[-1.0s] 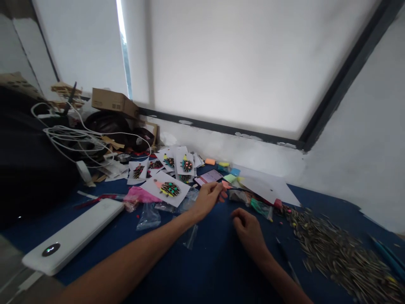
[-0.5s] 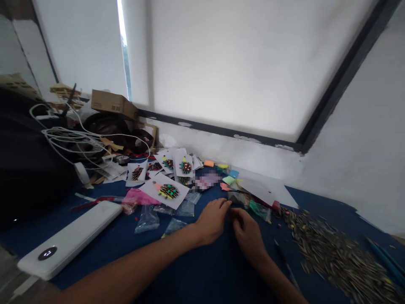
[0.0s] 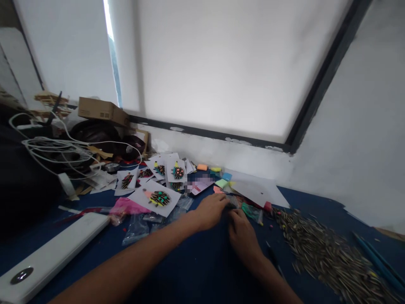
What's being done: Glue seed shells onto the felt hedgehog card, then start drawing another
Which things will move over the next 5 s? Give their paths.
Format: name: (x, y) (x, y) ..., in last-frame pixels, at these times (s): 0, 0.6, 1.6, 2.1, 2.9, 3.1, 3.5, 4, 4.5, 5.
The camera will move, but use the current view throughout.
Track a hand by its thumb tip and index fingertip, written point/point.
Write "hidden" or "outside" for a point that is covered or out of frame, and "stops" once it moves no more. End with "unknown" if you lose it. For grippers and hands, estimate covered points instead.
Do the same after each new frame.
small white paper sheet: (249, 192) (249, 192) (227, 204) (222, 229) (226, 242) (227, 242) (226, 243) (226, 242) (228, 242) (231, 244)
black pen: (275, 260) (275, 260) (275, 260) (275, 260) (275, 260) (275, 260) (266, 254) (247, 224) (252, 228) (252, 230)
left hand: (219, 210)/(227, 206) (227, 211)/(234, 206) (219, 200)/(224, 192) (210, 213)/(213, 208) (228, 243)/(229, 223) (231, 246)/(228, 223) (233, 251)/(227, 223) (232, 251)/(229, 224) (232, 251)/(228, 225) (230, 252)/(222, 218)
right hand: (233, 222)/(223, 215) (243, 202)/(240, 200) (244, 225)/(234, 217) (244, 225)/(237, 222) (260, 232)/(260, 234) (269, 249)/(272, 253) (253, 229)/(252, 229) (229, 216)/(230, 217) (232, 216)/(232, 223) (232, 219)/(237, 232)

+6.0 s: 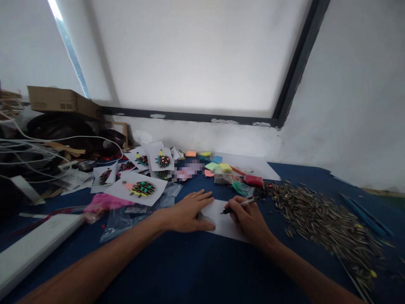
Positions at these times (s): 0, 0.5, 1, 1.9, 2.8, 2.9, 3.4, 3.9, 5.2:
small white paper sheet: (225, 220) (225, 223) (224, 226) (222, 229) (221, 229) stops
black pen: (240, 205) (240, 202) (239, 205) (237, 209) (234, 211) stops
right hand: (227, 200)/(227, 211) (224, 200)/(222, 205) (228, 205)/(227, 215) (224, 204)/(224, 219) (217, 210)/(223, 228) (216, 211)/(220, 226) (216, 212)/(216, 221) (216, 210)/(218, 222) (213, 213)/(215, 221)

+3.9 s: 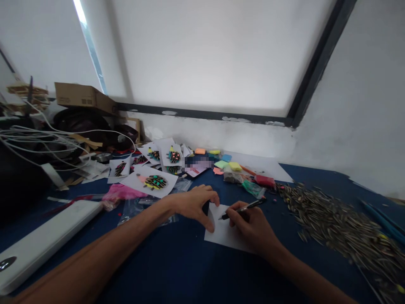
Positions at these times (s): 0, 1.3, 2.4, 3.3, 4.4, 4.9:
left hand: (212, 233)/(219, 208) (221, 247)/(236, 210) (219, 247)/(236, 209) unknown
right hand: (227, 208)/(229, 220) (224, 211)/(225, 219) (225, 210)/(229, 223) (230, 210)/(234, 226) (235, 208)/(239, 226) (236, 206)/(241, 225)

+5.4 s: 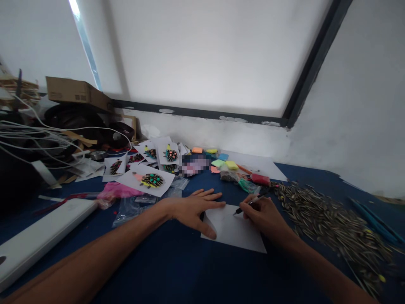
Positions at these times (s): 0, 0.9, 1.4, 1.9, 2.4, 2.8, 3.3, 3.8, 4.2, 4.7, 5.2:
black pen: (251, 203) (259, 204) (252, 210) (244, 216) (242, 215) (242, 216) (244, 216) (247, 213) (250, 212) (253, 210) (258, 206)
right hand: (239, 203)/(245, 218) (249, 210)/(253, 217) (237, 211)/(242, 221) (227, 213)/(225, 219) (225, 215)/(222, 218) (226, 214)/(223, 218) (227, 215)/(226, 220) (230, 215)/(231, 223) (235, 216)/(237, 225) (244, 215)/(246, 225) (248, 212)/(251, 221)

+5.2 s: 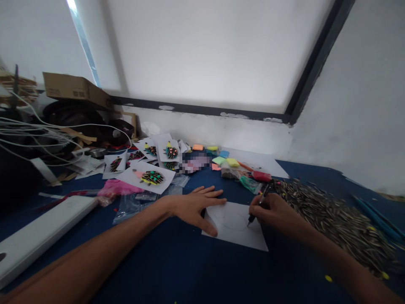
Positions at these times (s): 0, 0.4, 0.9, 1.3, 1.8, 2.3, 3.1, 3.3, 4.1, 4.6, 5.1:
black pen: (259, 203) (259, 204) (256, 201) (252, 207) (253, 206) (251, 210) (252, 206) (256, 203) (259, 200) (260, 200) (262, 200)
right hand: (250, 209)/(252, 218) (250, 207)/(253, 217) (240, 202)/(244, 212) (233, 206)/(235, 215) (237, 207)/(238, 216) (236, 212)/(238, 222) (240, 204)/(241, 218) (243, 198)/(244, 211) (247, 192)/(249, 208) (244, 195)/(249, 212) (247, 195)/(248, 211)

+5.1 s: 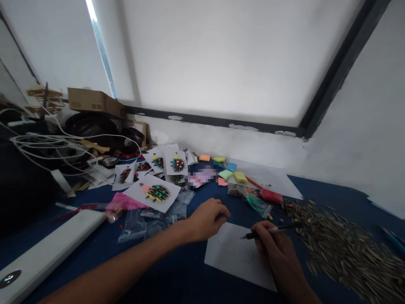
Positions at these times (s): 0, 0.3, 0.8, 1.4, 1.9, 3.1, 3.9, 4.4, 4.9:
small white paper sheet: (240, 253) (239, 255) (240, 255) (240, 252) (236, 247) (234, 245) stops
black pen: (270, 231) (266, 231) (264, 233) (270, 231) (269, 235) (257, 235) stops
left hand: (225, 219)/(230, 220) (235, 227)/(229, 223) (233, 226)/(229, 225) (228, 226)/(227, 222) (224, 217)/(225, 219) (227, 223)/(228, 220) stops
right hand: (253, 223)/(254, 241) (254, 221)/(253, 239) (251, 223)/(252, 241) (253, 222)/(248, 232) (247, 228)/(251, 241) (237, 229)/(240, 246) stops

